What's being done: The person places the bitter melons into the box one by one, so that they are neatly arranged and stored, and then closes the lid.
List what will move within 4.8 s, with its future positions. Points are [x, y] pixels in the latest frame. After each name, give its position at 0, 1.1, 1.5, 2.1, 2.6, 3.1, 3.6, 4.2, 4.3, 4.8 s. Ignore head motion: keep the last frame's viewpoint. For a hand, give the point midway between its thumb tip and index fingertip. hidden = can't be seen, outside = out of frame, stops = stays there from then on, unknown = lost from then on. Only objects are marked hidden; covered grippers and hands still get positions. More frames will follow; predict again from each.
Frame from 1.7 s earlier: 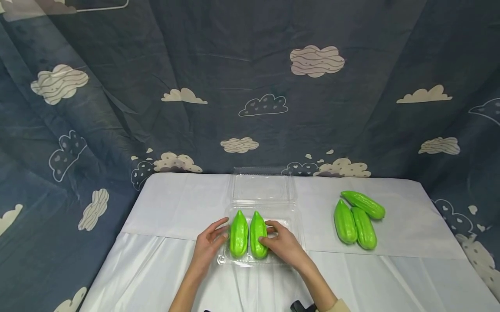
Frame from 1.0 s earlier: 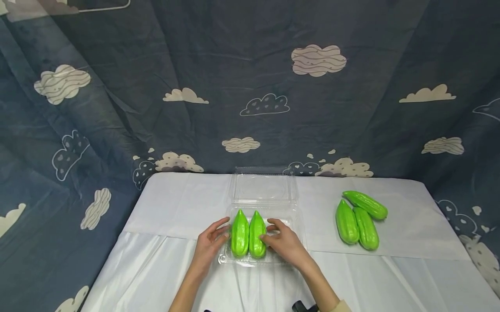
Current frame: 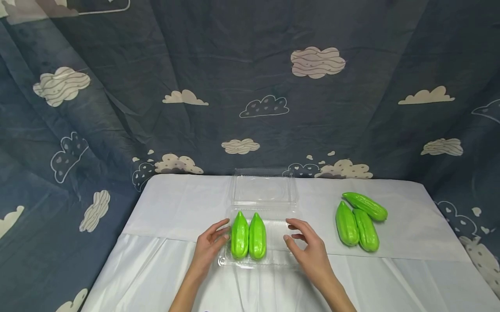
right hand: [291, 227] [331, 233] [346, 237] [361, 234] [373, 232] [378, 224] [376, 223] [374, 223] [374, 223] [380, 224]

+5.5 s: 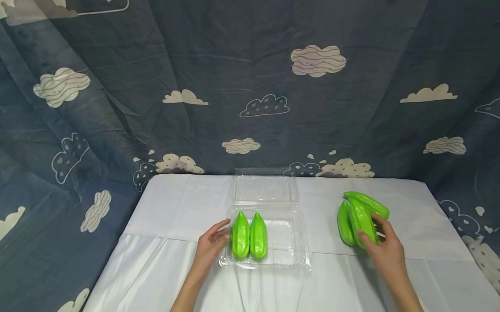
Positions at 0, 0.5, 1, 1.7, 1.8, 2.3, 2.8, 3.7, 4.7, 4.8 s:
green bitter melon: [362, 224] [348, 222] [336, 219] [319, 220] [316, 220] [303, 223] [291, 229] [279, 232] [276, 234] [275, 235]
right hand: [371, 219] [356, 218] [345, 217] [328, 217] [326, 217] [314, 221] [300, 225] [289, 225] [286, 227] [285, 228]

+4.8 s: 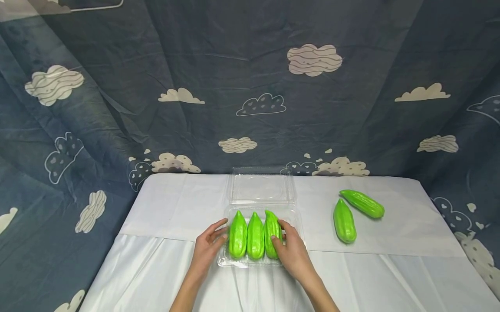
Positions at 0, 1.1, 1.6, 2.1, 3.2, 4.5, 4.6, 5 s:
right hand: [283, 227] [282, 227] [282, 226] [288, 222] [333, 213] [353, 218] stops

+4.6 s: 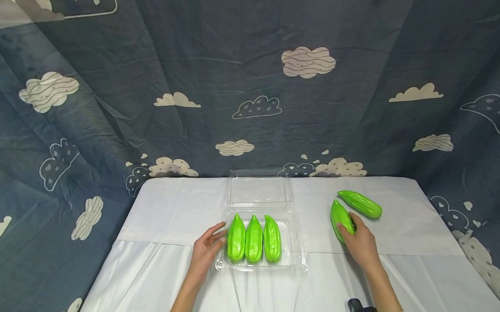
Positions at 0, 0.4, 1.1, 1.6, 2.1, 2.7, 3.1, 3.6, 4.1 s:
green bitter melon: [342, 222] [340, 223] [328, 222] [320, 222] [310, 223] [294, 230] [290, 234] stops
right hand: [351, 218] [350, 219] [338, 218] [329, 217] [318, 217] [304, 223] [298, 227] [293, 229] [291, 230]

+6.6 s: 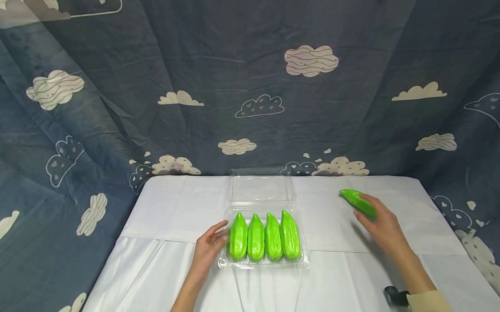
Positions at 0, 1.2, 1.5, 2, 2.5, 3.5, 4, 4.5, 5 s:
green bitter melon: [362, 203] [362, 201] [362, 203] [362, 206] [356, 211] [345, 218] [335, 222] [322, 219] [313, 218]
right hand: [363, 203] [367, 196] [368, 199] [369, 201] [363, 205] [352, 213] [342, 215] [332, 215] [323, 216]

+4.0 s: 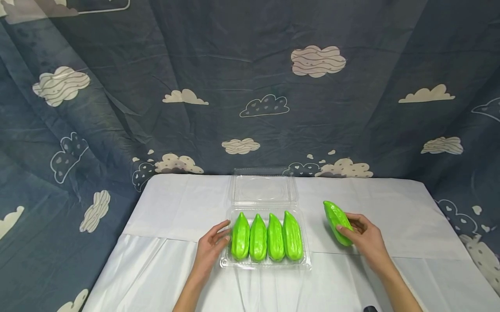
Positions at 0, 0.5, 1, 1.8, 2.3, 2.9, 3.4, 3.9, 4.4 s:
green bitter melon: [339, 224] [326, 221] [317, 220] [295, 223] [275, 224] [258, 228] [254, 228] [250, 229] [249, 231]
right hand: [346, 217] [336, 217] [326, 217] [303, 218] [285, 220] [265, 221] [260, 221] stops

